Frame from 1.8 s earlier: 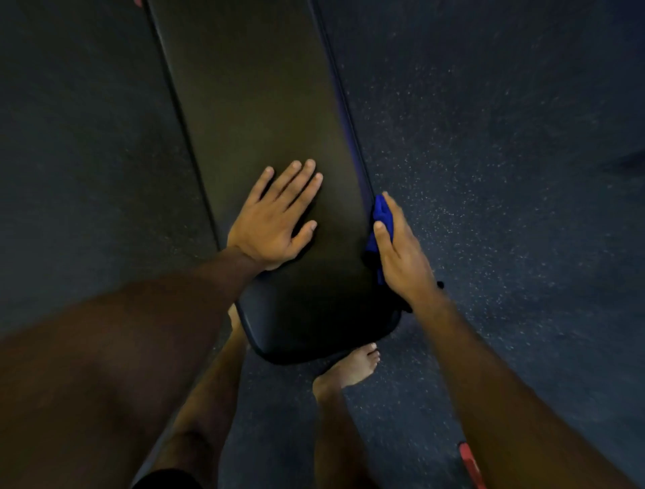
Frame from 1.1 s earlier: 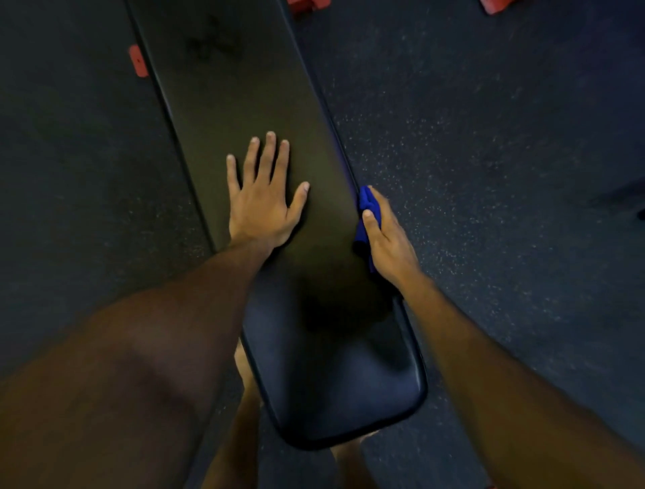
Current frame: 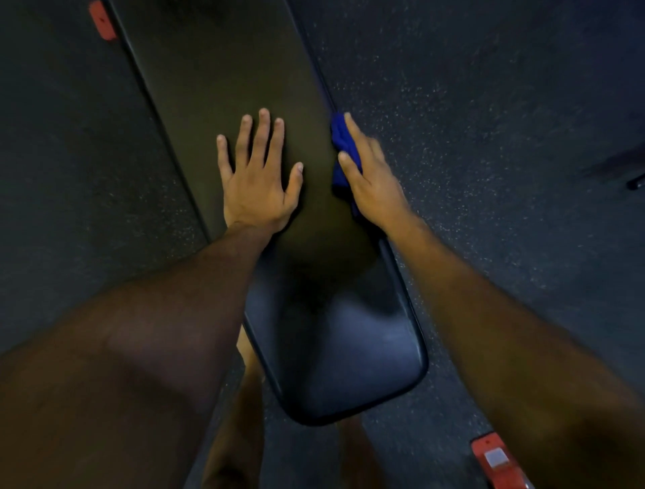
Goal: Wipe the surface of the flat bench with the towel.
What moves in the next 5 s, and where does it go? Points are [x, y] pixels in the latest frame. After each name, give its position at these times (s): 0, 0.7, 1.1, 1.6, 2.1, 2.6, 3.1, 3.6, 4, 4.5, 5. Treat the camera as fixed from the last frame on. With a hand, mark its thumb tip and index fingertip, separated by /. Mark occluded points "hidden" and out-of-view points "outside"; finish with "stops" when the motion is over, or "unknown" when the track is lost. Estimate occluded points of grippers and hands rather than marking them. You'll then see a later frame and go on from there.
blue towel: [344, 151] [326, 101] [329, 106] [323, 85] outside outside outside outside outside outside outside
left hand: [294, 163]/[271, 120] [293, 161]/[268, 117] [224, 33]/outside [216, 26]/outside [217, 29]/outside [216, 29]/outside outside outside outside outside outside
right hand: [346, 161]/[354, 127] [324, 94]/[338, 75] [326, 100]/[341, 81] [317, 70]/[330, 63] [275, 3]/outside outside outside outside outside outside outside

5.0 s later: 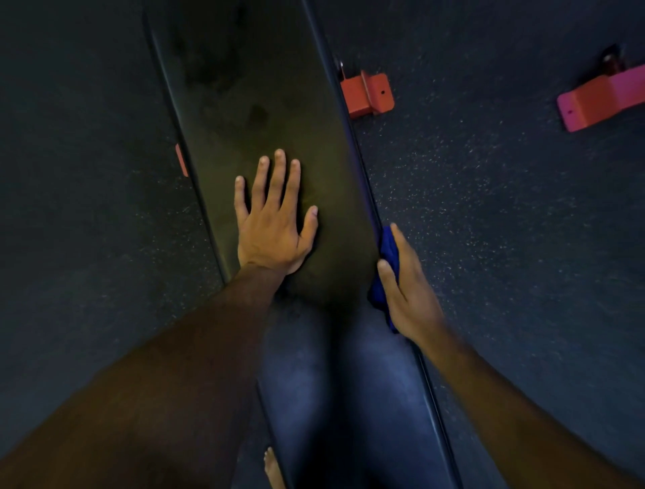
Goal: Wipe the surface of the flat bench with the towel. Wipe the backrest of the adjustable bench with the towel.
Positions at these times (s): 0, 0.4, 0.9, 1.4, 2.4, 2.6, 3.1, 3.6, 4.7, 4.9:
blue towel: [386, 264] [354, 173] hidden hidden hidden hidden hidden hidden hidden hidden
left hand: [309, 207]/[288, 164] [322, 218]/[291, 170] unknown
right hand: [379, 251]/[392, 214] [363, 205]/[356, 146] unknown

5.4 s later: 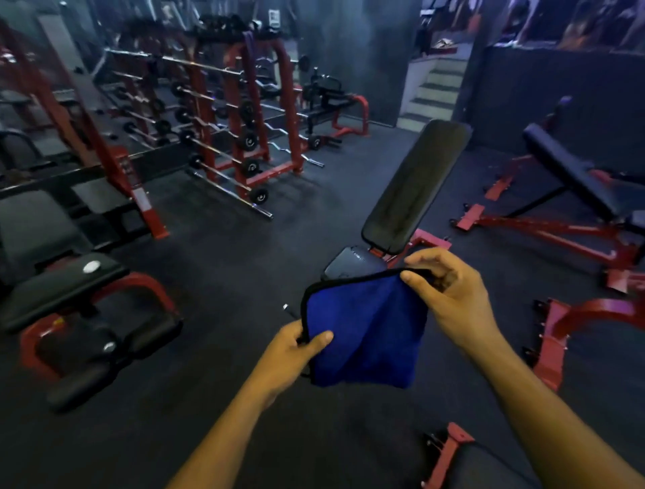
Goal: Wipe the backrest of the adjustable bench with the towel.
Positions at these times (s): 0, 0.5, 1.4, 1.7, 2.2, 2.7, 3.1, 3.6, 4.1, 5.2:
blue towel: [365, 331] [351, 269] [461, 182] [478, 172] [483, 156] [490, 148] [495, 132] [492, 108] [464, 122] [442, 121]
left hand: [336, 325]/[336, 315] [333, 233]/[337, 234] [432, 161]/[442, 153] [445, 161]/[457, 153] [452, 154]/[458, 143] [480, 137]/[489, 128] [466, 132]/[466, 123] [448, 130]/[437, 120] [448, 128]/[432, 129] [444, 133]/[430, 134]
right hand: [404, 270]/[407, 259] [380, 253]/[377, 242] [503, 180]/[502, 166] [509, 172]/[505, 164] [511, 152]/[509, 145] [503, 146]/[504, 147] [500, 123]/[496, 130] [493, 102]/[492, 103] [459, 116]/[454, 117] [438, 117]/[430, 117]

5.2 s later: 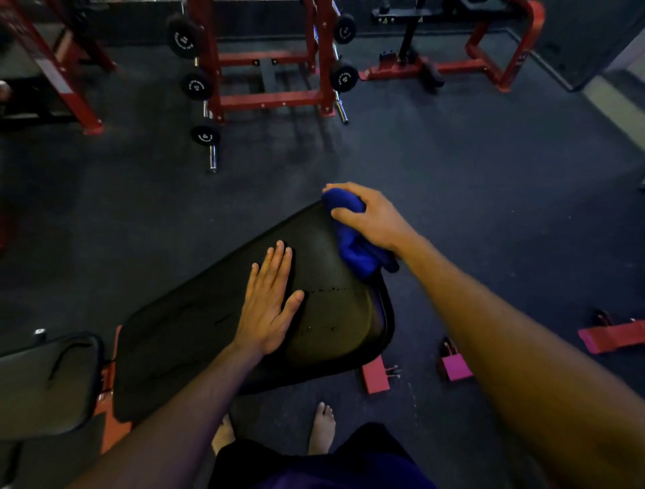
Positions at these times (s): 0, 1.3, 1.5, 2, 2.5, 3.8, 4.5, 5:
blue towel: [355, 234] [396, 367] [385, 395] [358, 378] [257, 391] [315, 370] [275, 426] [340, 356]
left hand: [300, 289]/[286, 251] [299, 297]/[299, 249] [318, 314]/[342, 271] [313, 320]/[342, 281] [313, 319]/[342, 278] [312, 318]/[340, 277] [310, 318]/[339, 280] [305, 302]/[331, 263]
right hand: [335, 218]/[326, 197] [387, 343]/[395, 300] [396, 368]/[422, 336] [357, 352]/[400, 328] [252, 375]/[302, 380] [330, 363]/[366, 367] [281, 416]/[327, 413] [327, 342]/[375, 321]

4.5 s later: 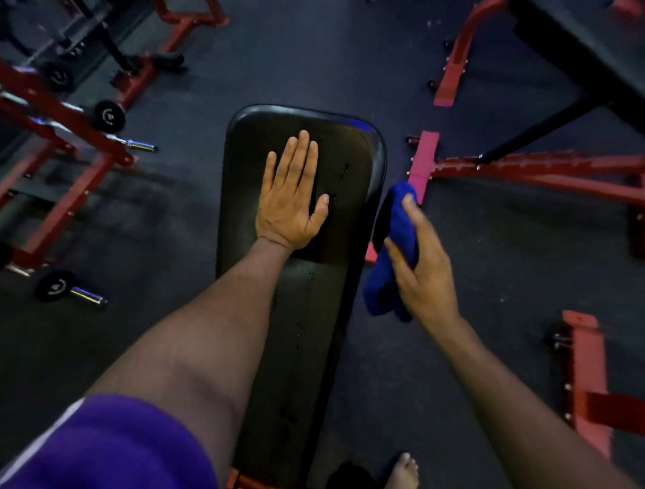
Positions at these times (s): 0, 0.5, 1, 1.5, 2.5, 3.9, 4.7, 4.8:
blue towel: [393, 252] [372, 148] [374, 172] [375, 275] [340, 307] [334, 320] [318, 401] [324, 370]
left hand: [323, 193]/[308, 144] [308, 187]/[290, 141] [311, 189]/[294, 143] [322, 251]/[311, 210] [312, 280]/[308, 243] [311, 280]/[308, 244] [300, 361]/[295, 331] [299, 362]/[295, 332]
right hand: [389, 243]/[406, 200] [356, 154]/[362, 99] [361, 173]/[381, 127] [368, 272]/[393, 237] [333, 297]/[354, 271] [328, 313]/[348, 290] [317, 388]/[335, 368] [323, 363]/[342, 343]

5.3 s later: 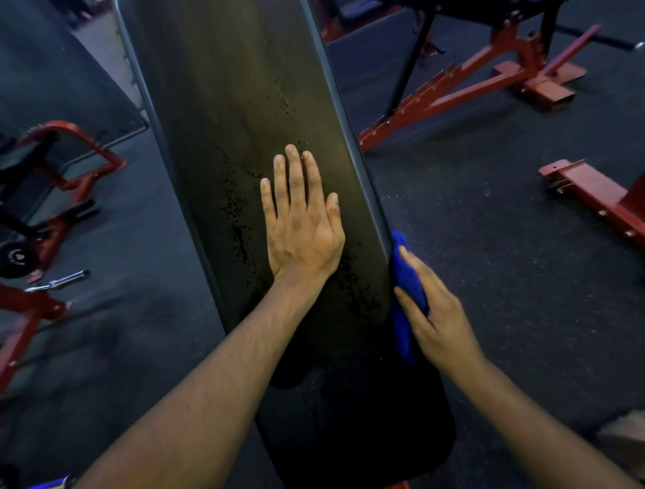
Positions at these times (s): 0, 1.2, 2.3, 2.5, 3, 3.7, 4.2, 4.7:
blue towel: [406, 297] [394, 254] [417, 340] [419, 350] [406, 311] [449, 451] outside outside
left hand: [327, 194]/[299, 156] [329, 195]/[301, 156] [369, 310]/[344, 268] [369, 310]/[344, 268] [370, 310]/[345, 268] [370, 314]/[345, 270] [368, 315]/[347, 272] [398, 380]/[418, 340]
right hand: [394, 282]/[394, 243] [385, 253]/[388, 210] [421, 315]/[415, 313] [424, 338]/[421, 318] [413, 298]/[411, 287] [489, 418]/[481, 414] [420, 474]/[426, 461] [390, 484]/[398, 480]

